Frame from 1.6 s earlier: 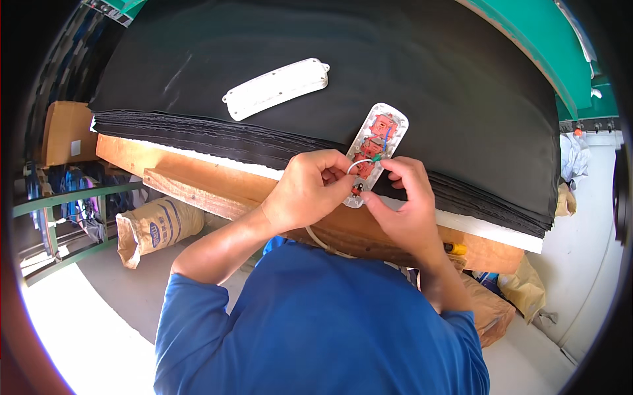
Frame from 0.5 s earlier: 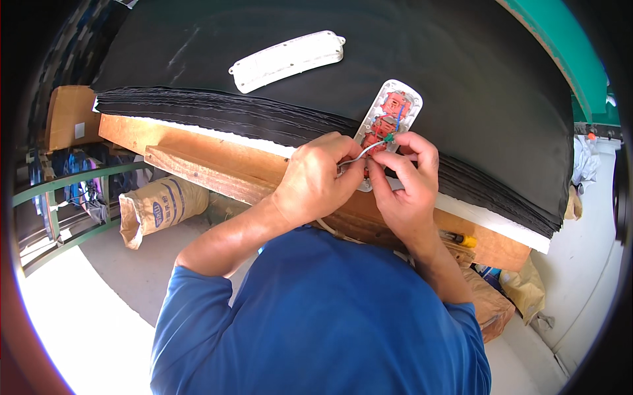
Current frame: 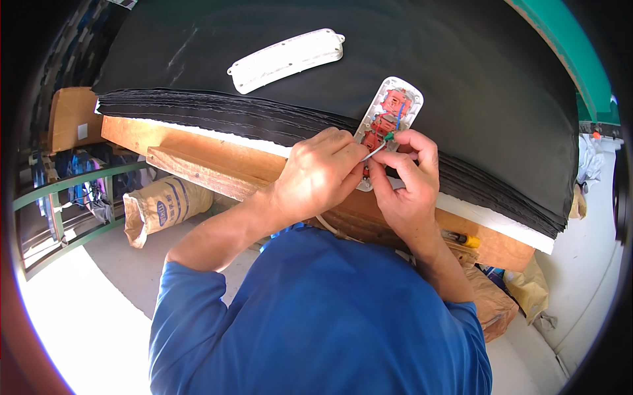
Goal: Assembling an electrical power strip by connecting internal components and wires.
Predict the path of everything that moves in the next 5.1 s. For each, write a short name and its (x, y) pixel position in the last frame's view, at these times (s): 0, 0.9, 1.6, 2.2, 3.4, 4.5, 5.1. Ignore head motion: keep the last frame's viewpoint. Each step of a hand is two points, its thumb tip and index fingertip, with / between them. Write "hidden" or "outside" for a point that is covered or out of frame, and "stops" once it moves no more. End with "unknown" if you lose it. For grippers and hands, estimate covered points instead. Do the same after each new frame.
left hand: (355, 162)/(363, 154) (359, 156)/(350, 169) (348, 152)/(349, 161) (349, 153)/(348, 164) (337, 159)/(333, 159) (354, 160)/(354, 149) (326, 153)/(322, 149)

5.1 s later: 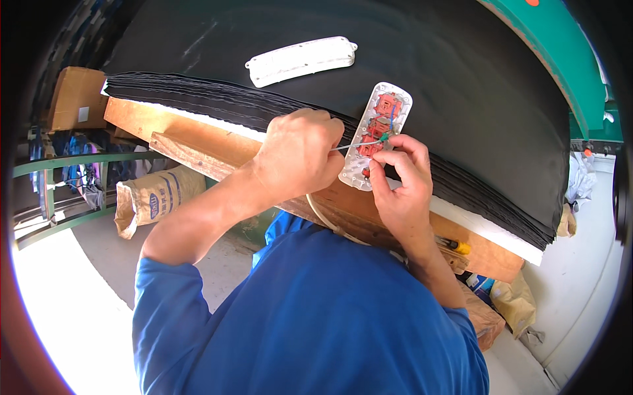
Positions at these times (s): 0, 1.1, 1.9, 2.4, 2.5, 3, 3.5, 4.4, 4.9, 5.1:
open white power strip with red sockets and wires: (376, 135) (377, 141) (381, 145) (379, 145) (377, 147) (373, 147) (366, 157) (369, 151) stops
piece of green electrical tape: (384, 138) (386, 146) (393, 149) (388, 148) (386, 148) (380, 146) (381, 147) (383, 147) (383, 152) (382, 153)
left hand: (329, 151)/(326, 146) (374, 185)/(388, 170) (375, 150)/(384, 139) (379, 155)/(379, 150) (377, 157)/(376, 152) (377, 141)/(364, 136) (376, 150)/(360, 163) (365, 157)/(363, 151) stops
right hand: (372, 164)/(377, 156) (391, 154)/(387, 151) (394, 160)/(394, 155) (391, 160)/(389, 154) (389, 161)/(388, 156) (389, 159)/(389, 151) (380, 162)/(382, 157) (386, 149)/(393, 151) (390, 170)/(394, 155) (379, 170)/(384, 154)

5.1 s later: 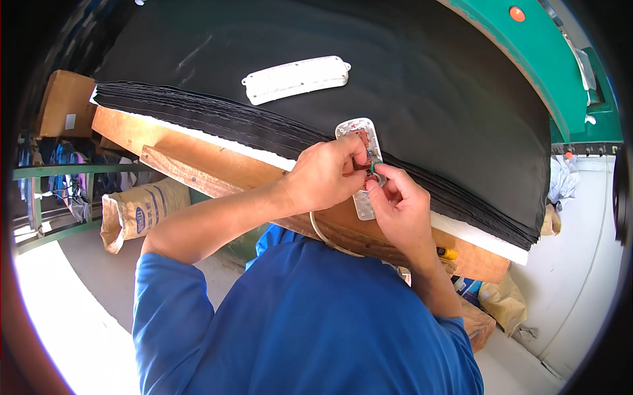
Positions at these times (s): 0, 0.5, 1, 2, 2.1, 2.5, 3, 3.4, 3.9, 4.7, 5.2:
open white power strip with red sockets and wires: (363, 170) (363, 170) (363, 166) (368, 167) (369, 167) (368, 168) (372, 172) (376, 175) (376, 178) stops
yellow-handled screwdriver: (445, 253) (444, 252) (442, 251) (414, 187) (410, 181) (399, 176) (403, 184) (405, 192) (404, 194) (446, 156) (451, 152)
piece of green electrical tape: (373, 168) (369, 168) (376, 165) (380, 166) (381, 165) (370, 167) (375, 172) (384, 176) stops
left hand: (358, 175)/(353, 164) (360, 177)/(361, 164) (354, 176)/(359, 163) (361, 176)/(366, 162) (363, 178)/(367, 163) (363, 178)/(369, 163) (360, 179)/(369, 163) (362, 193)/(372, 177) (365, 193)/(364, 188) (367, 185)/(370, 178) (368, 178)/(375, 172)
right hand: (371, 185)/(374, 169) (382, 188)/(370, 171) (448, 254)/(452, 248) (424, 202)/(424, 186) (416, 195)/(416, 178) (411, 178)/(403, 169) (419, 182)/(405, 178) (424, 183)/(406, 183) (418, 188)/(406, 186) (460, 169)/(461, 161) (377, 190)/(384, 177)

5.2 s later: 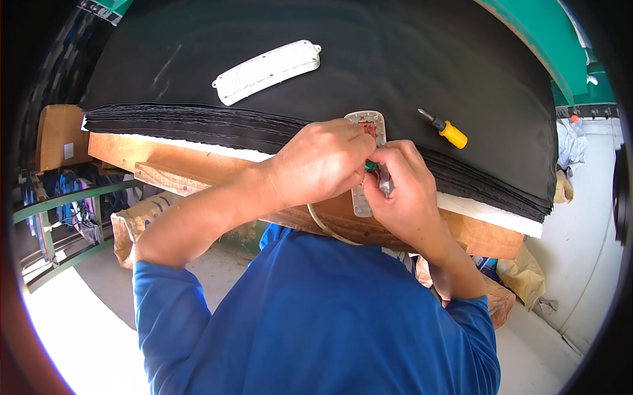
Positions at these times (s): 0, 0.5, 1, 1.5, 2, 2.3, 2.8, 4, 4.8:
piece of green electrical tape: (370, 165) (383, 163) (394, 161) (397, 158) (397, 158) (440, 152) (421, 173) hidden hidden
left hand: (356, 163)/(361, 156) (356, 167)/(367, 153) (362, 165)/(369, 151) (368, 170)/(373, 148) (379, 173)/(386, 147) (378, 175)/(384, 149) (398, 188)/(403, 160) (338, 164)/(343, 146) unknown
right hand: (368, 175)/(373, 161) (369, 172)/(375, 168) (411, 163)/(415, 161) (437, 158)/(437, 147) (395, 159)/(397, 160) (431, 149)/(428, 158) (423, 173)/(423, 172) (521, 10)/(521, 15) (544, 40)/(543, 33)

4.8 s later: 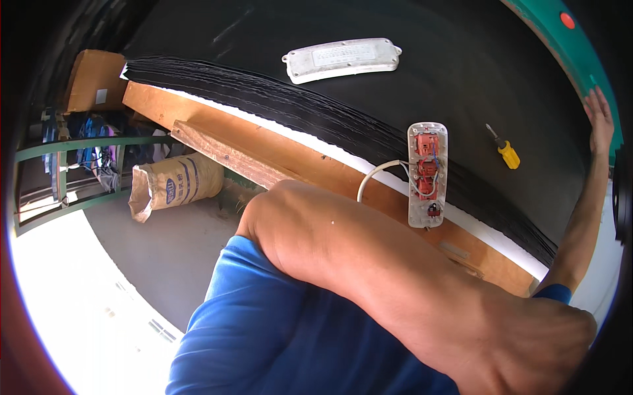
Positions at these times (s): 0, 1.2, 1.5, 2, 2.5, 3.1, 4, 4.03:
piece of green electrical tape: hidden (496, 143) (491, 103) hidden outside outside outside outside
right hand: (593, 92)/(593, 85) (487, 158)/(493, 152) (504, 145)/(505, 139) (504, 162)/(508, 160) (498, 164)/(502, 162) (538, 112)/(544, 99) outside outside

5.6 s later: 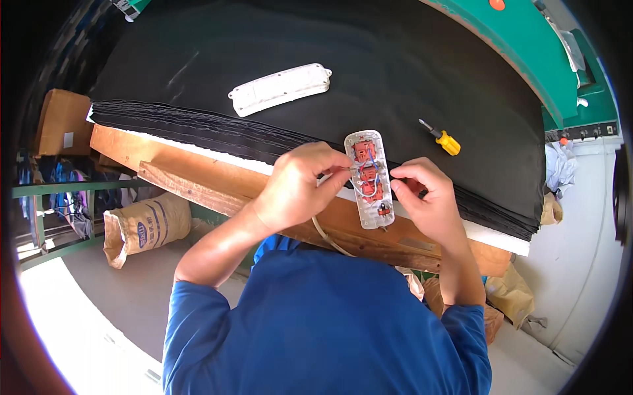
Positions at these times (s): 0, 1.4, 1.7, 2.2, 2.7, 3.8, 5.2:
left hand: (346, 177)/(348, 165) (376, 178)/(372, 183) (367, 149)/(375, 133) (357, 155)/(378, 139) (355, 158)/(376, 147) (366, 178)/(371, 166) (358, 171)/(359, 166)
right hand: (394, 184)/(393, 174) (379, 183)/(380, 171) (386, 172)/(386, 164) (390, 175)/(392, 167) (385, 175)/(388, 167) (383, 171)/(382, 164) (384, 166)/(384, 162)

